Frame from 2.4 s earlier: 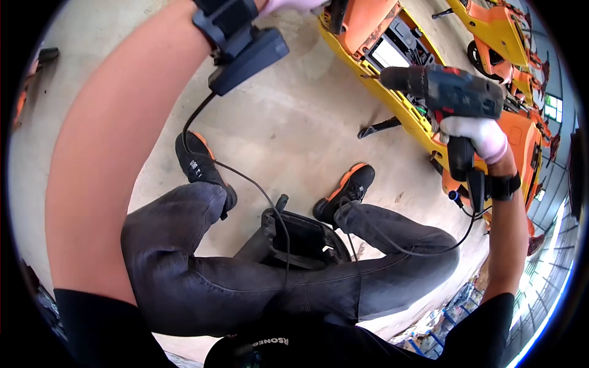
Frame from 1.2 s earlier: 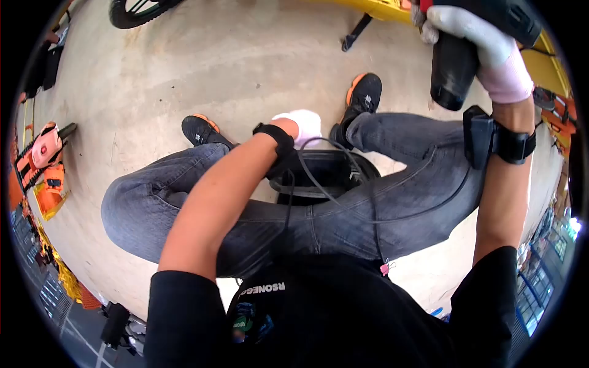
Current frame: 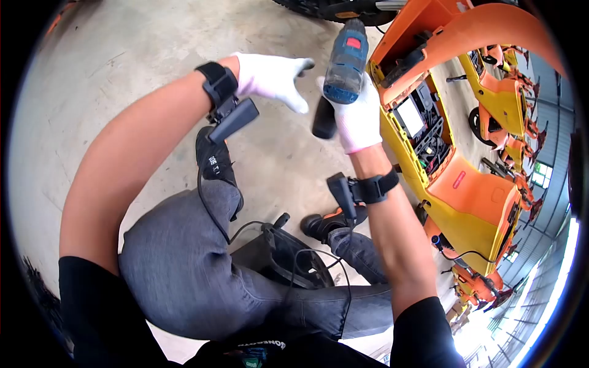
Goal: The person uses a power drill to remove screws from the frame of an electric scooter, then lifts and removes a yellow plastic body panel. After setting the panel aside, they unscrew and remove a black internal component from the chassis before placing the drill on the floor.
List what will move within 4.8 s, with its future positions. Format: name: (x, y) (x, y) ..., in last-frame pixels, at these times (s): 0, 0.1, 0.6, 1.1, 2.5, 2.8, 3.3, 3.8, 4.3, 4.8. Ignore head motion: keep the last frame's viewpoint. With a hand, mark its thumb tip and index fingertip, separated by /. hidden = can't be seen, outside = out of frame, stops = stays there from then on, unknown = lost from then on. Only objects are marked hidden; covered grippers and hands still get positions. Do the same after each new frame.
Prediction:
blue and black cordless drill: (345, 69) (339, 59) (310, 97) (319, 104) (318, 93) (320, 97) (323, 100) stops
left hand: (304, 103)/(311, 58) (320, 105)/(317, 48) (286, 83)/(319, 59) (305, 90)/(318, 77) (309, 82)/(322, 68) (310, 87)/(322, 74) (310, 88)/(325, 78) (308, 85)/(322, 79) stops
right hand: (323, 80)/(337, 70) (315, 67)/(325, 55) (351, 78)/(333, 77) (350, 76)/(340, 83) (356, 68)/(340, 77) (355, 67)/(342, 82) (393, 85)/(401, 86) (397, 67)/(405, 69) stops

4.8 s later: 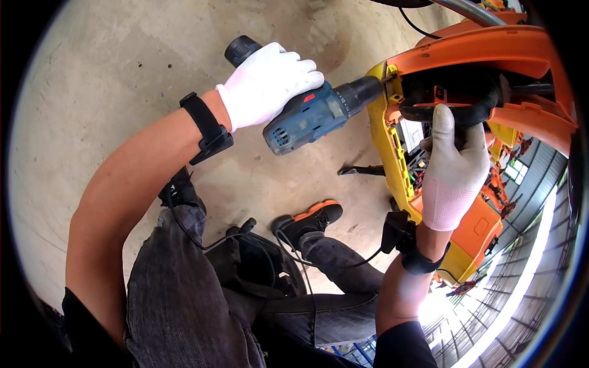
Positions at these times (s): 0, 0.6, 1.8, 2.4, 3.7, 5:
blue and black cordless drill: (307, 114) (280, 157) (267, 90) (351, 27) stops
left hand: (287, 87)/(309, 83) (262, 132)/(288, 123) (272, 121)/(282, 96) (336, 62)/(336, 57) (338, 68)/(338, 62) (345, 63)/(341, 66)
right hand: (438, 106)/(446, 103) (391, 122)/(365, 114) (348, 173)/(347, 166) (467, 119)/(458, 114) (463, 114)/(457, 120) (466, 112)/(457, 117)

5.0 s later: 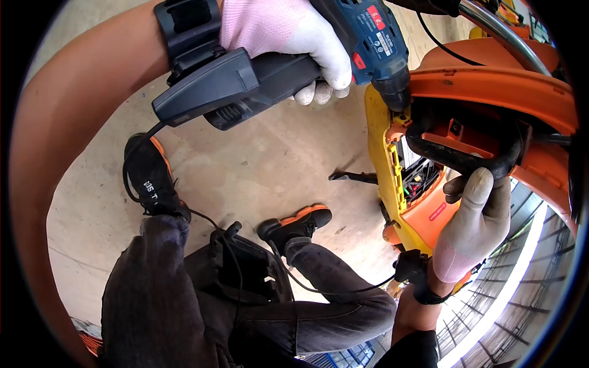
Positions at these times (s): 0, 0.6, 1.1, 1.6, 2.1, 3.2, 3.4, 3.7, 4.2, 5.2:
blue and black cordless drill: (361, 41) (363, 36) (350, 39) (352, 39) (351, 41) (367, 38) (364, 40) (365, 37) (360, 37) (247, 59)
left hand: (351, 83)/(346, 85) (343, 85)/(332, 90) (340, 87)/(339, 87) (361, 86)/(359, 86) (349, 86)/(347, 83) (345, 80)/(340, 77) (343, 80)/(338, 77) (342, 78)/(337, 77) (339, 78)/(331, 79) (250, 110)/(265, 99)
right hand: (484, 163)/(470, 158) (483, 158)/(469, 158) (485, 160)/(471, 156) (486, 162)/(473, 155) (484, 160)/(473, 152) (484, 158)/(472, 154) (485, 158)/(474, 155) (484, 158)/(473, 156) (483, 158)/(471, 156) (396, 148)/(380, 138)

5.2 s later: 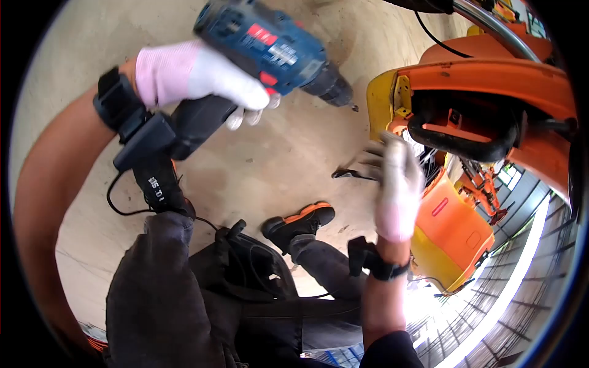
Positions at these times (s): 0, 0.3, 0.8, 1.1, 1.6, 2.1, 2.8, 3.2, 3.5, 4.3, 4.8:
blue and black cordless drill: (258, 53) (242, 97) (379, 244) (378, 353) (414, 343) (406, 298) (412, 302) (420, 334) (416, 357) (406, 339) (409, 334)
small metal screw: (355, 109) (338, 133) hidden hidden hidden hidden hidden hidden hidden hidden hidden
left hand: (261, 101)/(274, 92) (257, 147)/(266, 134) (360, 278)/(359, 257) (404, 345)/(409, 325) (422, 329)/(428, 318) (389, 304)/(392, 294) (383, 323)/(410, 306) (422, 327)/(437, 307) (423, 319)/(436, 300) (459, 285)/(472, 255) (446, 301)/(464, 298)
right hand: (398, 138)/(383, 131) (353, 131)/(333, 128) (408, 232)/(396, 220) (425, 284)/(417, 274) (313, 242)/(308, 234) (378, 321)/(373, 277) (406, 311)/(406, 302) (425, 333)/(431, 324) (422, 358)/(431, 347) (411, 341)/(418, 335) (417, 334)/(425, 325)

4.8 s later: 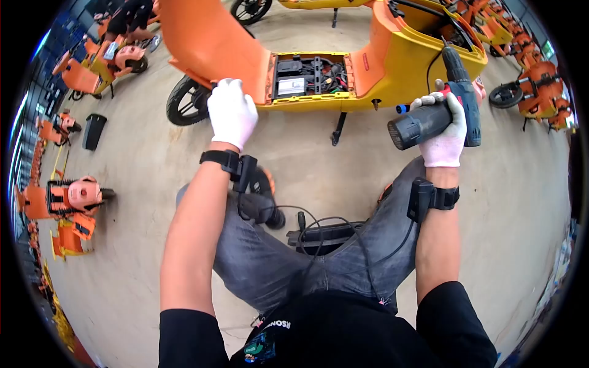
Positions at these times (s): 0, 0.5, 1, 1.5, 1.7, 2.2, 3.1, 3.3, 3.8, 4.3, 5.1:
blue and black cordless drill: (456, 109) (441, 87) (482, 103) (477, 180) (475, 179) (518, 163) (478, 1) outside outside (420, 5) (418, 35)
left hand: (246, 93)/(240, 82) (394, 24)/(396, 9) (437, 54)/(431, 35) (477, 58)/(460, 54) (467, 49)/(454, 55) (465, 52)/(454, 54) (464, 38)/(450, 38) (449, 39)/(436, 35) (438, 52)/(436, 68) stops
right hand: (451, 93)/(438, 79) (448, 87)/(430, 69) (482, 109)/(468, 100) (473, 173)/(467, 171) (470, 172)/(465, 170) (512, 157)/(506, 159) (480, 5)/(472, 12) outside/(463, 6) outside (422, 8)/(427, 14) (424, 37)/(427, 41)

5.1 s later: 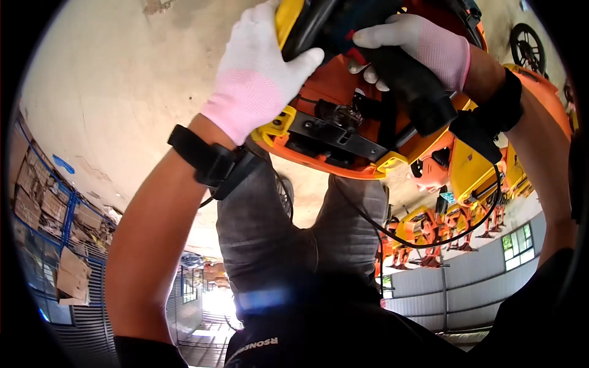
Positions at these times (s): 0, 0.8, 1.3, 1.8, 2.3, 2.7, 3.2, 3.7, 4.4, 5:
left hand: (314, 48)/(281, 10) (315, 54)/(289, 10) (312, 54)/(291, 13) (308, 52)/(278, 2) (324, 54)/outside (322, 49)/outside (332, 45)/outside (331, 43)/(286, 0) (332, 42)/outside (348, 44)/outside
right hand: (358, 36)/(351, 51) (360, 28)/(355, 54) (357, 27)/(353, 55) (352, 28)/(354, 47) (352, 24)/(353, 45) (357, 22)/(358, 45) (362, 16)/(360, 38) (363, 15)/(361, 36) (359, 25)/(356, 44) (362, 29)/(363, 50)

